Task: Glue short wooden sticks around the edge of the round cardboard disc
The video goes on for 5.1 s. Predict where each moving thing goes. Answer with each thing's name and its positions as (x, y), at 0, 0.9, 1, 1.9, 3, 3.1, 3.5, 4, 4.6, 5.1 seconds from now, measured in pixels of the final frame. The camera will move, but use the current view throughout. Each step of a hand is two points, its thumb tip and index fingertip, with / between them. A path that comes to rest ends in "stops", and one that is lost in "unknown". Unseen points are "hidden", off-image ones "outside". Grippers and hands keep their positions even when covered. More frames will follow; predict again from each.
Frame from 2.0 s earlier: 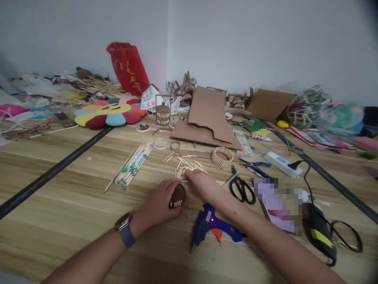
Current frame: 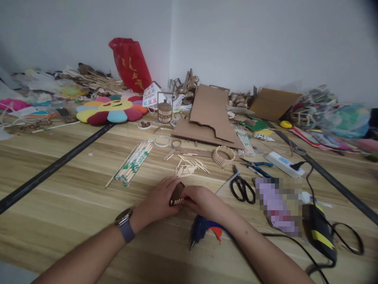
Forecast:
blue hot glue gun: (201, 226) (201, 226) (201, 226) (201, 226) (221, 206) (228, 201) (213, 207) (208, 207) stops
right hand: (184, 202)/(182, 204) (183, 202)/(182, 206) (183, 203)/(183, 206) (194, 197)/(188, 193) (222, 217)/(221, 213) (221, 214)/(220, 211) (204, 217)/(203, 217) (202, 217)/(202, 218) (201, 216)/(200, 216) (200, 215)/(199, 215)

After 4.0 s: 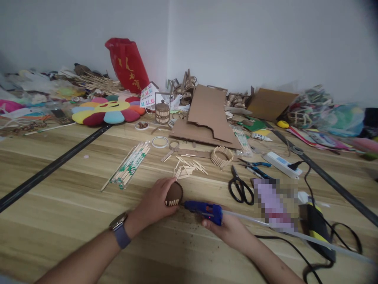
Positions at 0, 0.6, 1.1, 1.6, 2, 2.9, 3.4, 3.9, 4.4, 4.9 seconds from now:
blue hot glue gun: (205, 210) (204, 210) (204, 209) (203, 209) (208, 204) (205, 221) stops
short wooden stick: hidden hidden hidden hidden hidden hidden (185, 161) (181, 201) stops
right hand: (200, 219)/(200, 220) (199, 218)/(198, 218) (198, 218)/(197, 217) (198, 218)/(196, 216) (202, 213)/(197, 207) (195, 176)/(195, 177) (184, 165)/(183, 165) (187, 204)/(182, 204) (183, 203)/(180, 206) (183, 202)/(179, 204)

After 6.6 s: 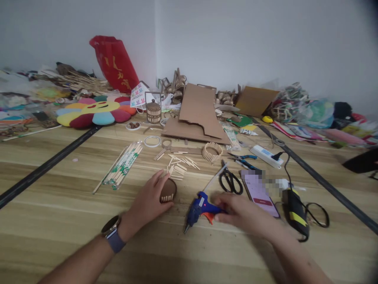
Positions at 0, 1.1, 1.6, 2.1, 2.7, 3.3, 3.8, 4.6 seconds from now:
blue hot glue gun: (200, 207) (202, 189) (200, 198) (196, 200) (195, 200) (195, 200) (195, 201) (204, 193)
right hand: (216, 213)/(218, 211) (200, 201)/(195, 197) (195, 207)/(195, 205) (192, 208)/(195, 207) (190, 209)/(194, 208) (190, 208)/(196, 209) (190, 208)/(195, 209) (201, 201)/(203, 210)

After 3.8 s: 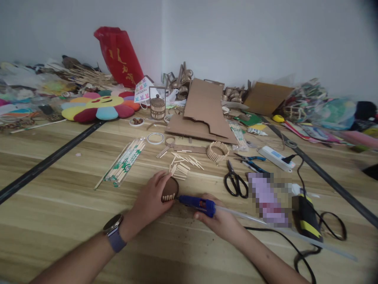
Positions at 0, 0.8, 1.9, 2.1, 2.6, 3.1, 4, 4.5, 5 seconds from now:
blue hot glue gun: (198, 204) (209, 197) (202, 215) (202, 215) (202, 215) (202, 215) (202, 215) (202, 215) (204, 209)
short wooden stick: hidden hidden hidden (187, 174) (180, 193) (177, 196) stops
right hand: (192, 210)/(198, 211) (204, 204)/(206, 212) (185, 175)/(181, 176) (191, 179)/(184, 178) (184, 196)/(179, 196) (181, 197)/(176, 197) (181, 196)/(175, 195) (193, 193)/(193, 195) (223, 219)/(215, 212)

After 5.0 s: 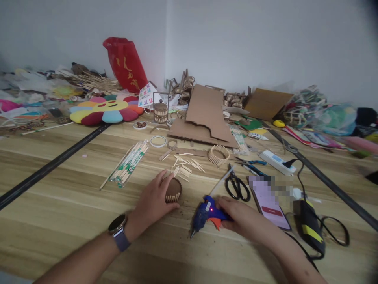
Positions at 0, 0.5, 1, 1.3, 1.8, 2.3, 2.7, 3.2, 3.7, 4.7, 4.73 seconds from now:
left hand: (173, 202)/(174, 175) (172, 198)/(175, 175) (171, 198)/(174, 175) (172, 201)/(175, 176) (175, 208)/(179, 182) (173, 197)/(175, 205) (159, 186)/(160, 194) (173, 205)/(174, 180) (172, 205)/(177, 178) stops
right hand: (224, 222)/(216, 215) (221, 221)/(219, 216) (212, 229)/(212, 216) (207, 220)/(205, 217) (205, 218)/(203, 217) (204, 220)/(203, 218) (205, 220)/(204, 219) (205, 218)/(202, 215) (197, 220)/(199, 214) (195, 218)/(201, 219) (195, 218)/(200, 219)

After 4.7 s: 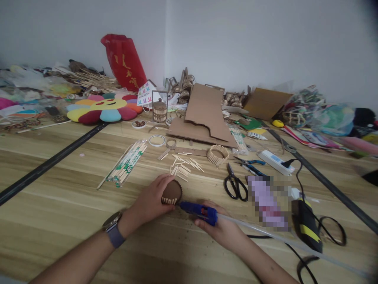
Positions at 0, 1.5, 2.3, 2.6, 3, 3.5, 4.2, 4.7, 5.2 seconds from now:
blue hot glue gun: (200, 211) (208, 202) (197, 227) stops
short wooden stick: hidden hidden hidden hidden (190, 185) (180, 200) stops
right hand: (193, 218)/(199, 219) (202, 210)/(198, 208) (191, 181)/(186, 180) (187, 183)/(181, 178) (194, 191)/(188, 190) (182, 202)/(178, 203) (179, 201)/(178, 204) stops

